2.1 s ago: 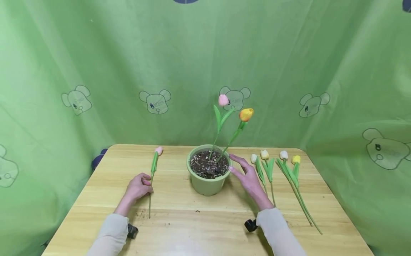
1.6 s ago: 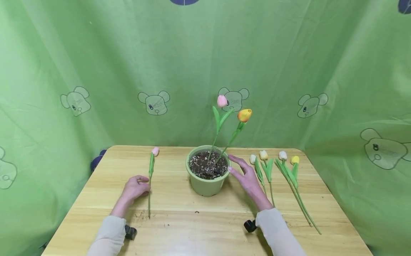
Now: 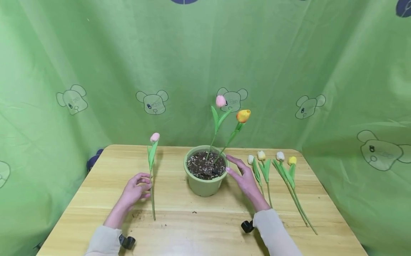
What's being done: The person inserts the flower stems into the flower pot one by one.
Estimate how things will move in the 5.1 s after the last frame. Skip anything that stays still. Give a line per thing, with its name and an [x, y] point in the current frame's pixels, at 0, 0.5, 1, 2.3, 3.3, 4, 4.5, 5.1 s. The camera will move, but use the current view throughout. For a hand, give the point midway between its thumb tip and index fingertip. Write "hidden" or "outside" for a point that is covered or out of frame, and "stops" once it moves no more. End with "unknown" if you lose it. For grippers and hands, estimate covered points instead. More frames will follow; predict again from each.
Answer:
pink tulip: [151, 169] [153, 159] [162, 142] [184, 117] [193, 122] [192, 124] [195, 127] [198, 130]
left hand: [162, 179] [165, 170] [175, 155] [197, 131] [204, 135] [204, 138] [205, 140] [207, 142]

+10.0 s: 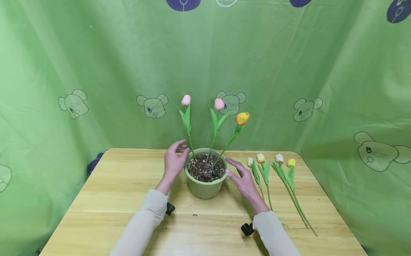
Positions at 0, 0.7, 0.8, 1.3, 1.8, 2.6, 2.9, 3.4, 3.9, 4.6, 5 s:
yellow tulip: [293, 191] [293, 191] [293, 191] [293, 191] [293, 191] [293, 191] [293, 191] [292, 191] [290, 192] [300, 187] [304, 180]
left hand: [198, 145] [195, 152] [195, 153] [196, 158] stops

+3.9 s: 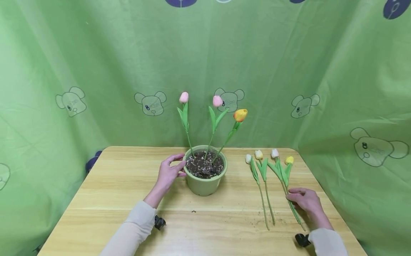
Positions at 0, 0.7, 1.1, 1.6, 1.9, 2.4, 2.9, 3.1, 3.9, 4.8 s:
yellow tulip: [287, 188] [297, 183] [301, 176] [291, 166] [281, 160] [272, 154] [258, 147] [250, 145] [222, 134] [203, 127]
right hand: [297, 192] [307, 187] [306, 181] [295, 172] [286, 168] [275, 164] [259, 162] [252, 161] [226, 151] [212, 138]

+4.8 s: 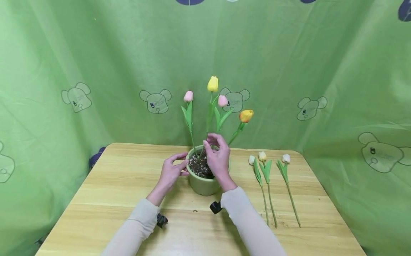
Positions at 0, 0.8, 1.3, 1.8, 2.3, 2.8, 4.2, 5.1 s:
yellow tulip: [208, 127] [205, 129] [203, 131] [200, 133] [197, 135] [194, 136] [201, 134] [192, 137]
right hand: [216, 139] [213, 139] [211, 141] [208, 144] [205, 147] [204, 149] [207, 145] [203, 151]

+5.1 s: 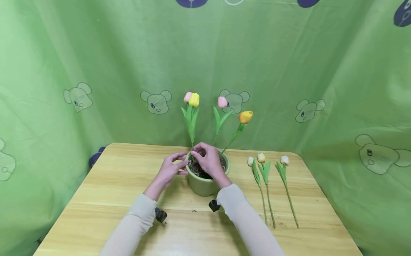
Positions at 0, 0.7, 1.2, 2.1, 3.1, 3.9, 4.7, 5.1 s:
yellow tulip: [192, 138] [194, 138] [204, 137] stops
white tulip: [286, 187] [286, 187] [286, 187] [286, 187] [286, 187] [288, 188] [287, 166] [283, 159]
right hand: [202, 151] [204, 149] [212, 151] [275, 168] [299, 194] [298, 196] [291, 177] [283, 171]

